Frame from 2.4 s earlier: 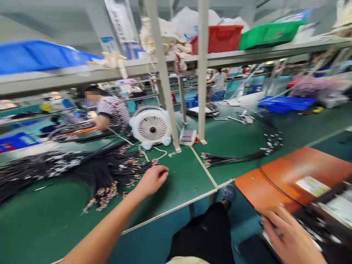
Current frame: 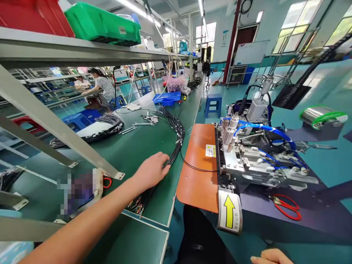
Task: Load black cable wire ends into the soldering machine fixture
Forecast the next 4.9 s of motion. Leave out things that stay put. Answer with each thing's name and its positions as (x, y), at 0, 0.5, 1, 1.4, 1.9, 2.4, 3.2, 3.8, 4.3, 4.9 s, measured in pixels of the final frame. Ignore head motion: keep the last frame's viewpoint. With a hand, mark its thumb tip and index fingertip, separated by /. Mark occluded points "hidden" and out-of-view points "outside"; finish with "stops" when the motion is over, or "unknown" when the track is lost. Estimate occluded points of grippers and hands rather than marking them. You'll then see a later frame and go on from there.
black cable with stripped wires: hidden hidden hidden (201, 183) (209, 167) (205, 173) stops

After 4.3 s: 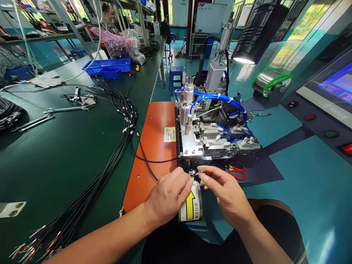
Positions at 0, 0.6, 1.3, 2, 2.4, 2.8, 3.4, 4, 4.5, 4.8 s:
black cable with stripped wires: (152, 174) (153, 173) (151, 175) (151, 176) (151, 177) (151, 177) (149, 175) (144, 175) stops
left hand: (190, 183)/(186, 188) (190, 184)/(186, 189) (189, 184)/(185, 188) (191, 186)/(186, 189) (191, 186)/(185, 190) (190, 185)/(185, 190) (189, 183)/(186, 184) (181, 177)/(189, 173) stops
right hand: (202, 176)/(198, 169) (200, 175)/(195, 175) (199, 176)/(196, 177) (204, 173)/(200, 172) (203, 172)/(200, 179) (201, 172)/(201, 183) (199, 171)/(199, 179) (198, 168)/(196, 174) stops

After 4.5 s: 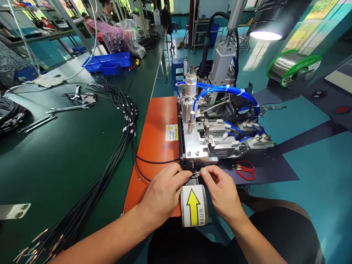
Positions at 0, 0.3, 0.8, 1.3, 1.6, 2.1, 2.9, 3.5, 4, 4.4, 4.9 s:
left hand: (184, 179)/(192, 176) (184, 178)/(191, 175) (184, 179)/(190, 175) (183, 178)/(190, 174) (182, 178)/(190, 174) (182, 178)/(190, 174) (184, 179)/(191, 174) (187, 181)/(198, 172) stops
right hand: (203, 170)/(200, 175) (202, 170)/(200, 175) (202, 169)/(201, 176) (203, 170)/(201, 176) (203, 171)/(201, 176) (203, 170)/(200, 175) (203, 170)/(202, 177) (203, 170)/(201, 177) (204, 172)/(201, 172) (206, 176)/(205, 176) (206, 176)/(204, 176)

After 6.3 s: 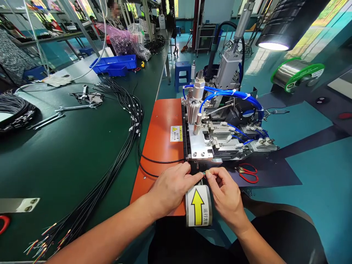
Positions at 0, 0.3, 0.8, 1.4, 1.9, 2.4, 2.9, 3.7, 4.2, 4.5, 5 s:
black cable with stripped wires: (150, 175) (150, 174) (150, 174) (151, 174) (150, 175) (149, 173) (148, 175) (148, 174) (147, 174) (146, 173) (157, 171)
left hand: (193, 183)/(202, 174) (192, 181)/(203, 173) (192, 182)/(203, 174) (191, 181)/(203, 174) (192, 184)/(202, 175) (187, 179)/(194, 176) (186, 178)/(191, 178) (185, 178)/(192, 177) (182, 179)/(188, 178) (183, 179)/(187, 177) (167, 165)/(174, 163)
right hand: (209, 175)/(207, 176) (208, 172)/(206, 175) (206, 173)/(204, 175) (205, 173)/(204, 177) (206, 172)/(205, 176) (205, 169)/(204, 177) (205, 178)/(206, 187) (209, 172)/(206, 178) (206, 170)/(205, 179) (205, 170)/(202, 179) (213, 191)/(211, 198)

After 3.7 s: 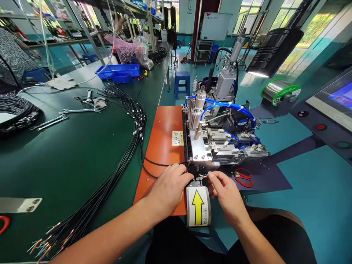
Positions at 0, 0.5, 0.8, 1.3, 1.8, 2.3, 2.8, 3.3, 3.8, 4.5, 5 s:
black cable with stripped wires: (151, 175) (150, 175) (150, 174) (159, 171) stops
black cable with stripped wires: hidden hidden hidden hidden hidden hidden hidden (115, 187) (167, 161) (166, 172) (164, 173)
left hand: (185, 180)/(192, 179) (183, 181)/(189, 180) (184, 180)/(188, 179) (170, 167)/(176, 165) (127, 166)/(122, 162) (122, 157)/(117, 157) (114, 188)/(112, 175) (136, 165)/(131, 159) (196, 194)/(201, 192) (202, 187)/(201, 189) (201, 189)/(202, 190)
right hand: (208, 174)/(205, 181) (206, 172)/(204, 181) (204, 172)/(201, 182) (212, 191)/(210, 198) (198, 215)/(198, 220) (199, 217)/(199, 221) (199, 219)/(199, 224) (190, 226)/(186, 206) (205, 199)/(196, 189) (217, 196)/(212, 187) (215, 192)/(213, 185)

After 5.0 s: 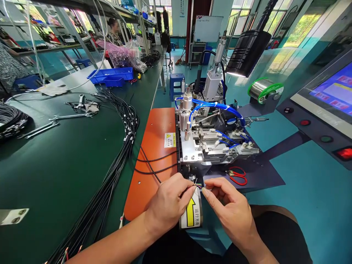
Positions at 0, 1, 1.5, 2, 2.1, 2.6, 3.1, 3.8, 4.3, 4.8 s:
left hand: (193, 189)/(194, 190) (193, 190)/(194, 190) (194, 192)/(189, 197) (193, 192)/(195, 192) (194, 191)/(195, 191) (193, 192)/(193, 192) (190, 187)/(193, 184) (186, 183)/(192, 179) stops
right hand: (206, 191)/(205, 184) (207, 190)/(202, 189) (203, 187)/(202, 191) (208, 183)/(204, 188) (204, 185)/(202, 189) (201, 183)/(200, 193) (201, 178)/(201, 188) (200, 175)/(197, 180) stops

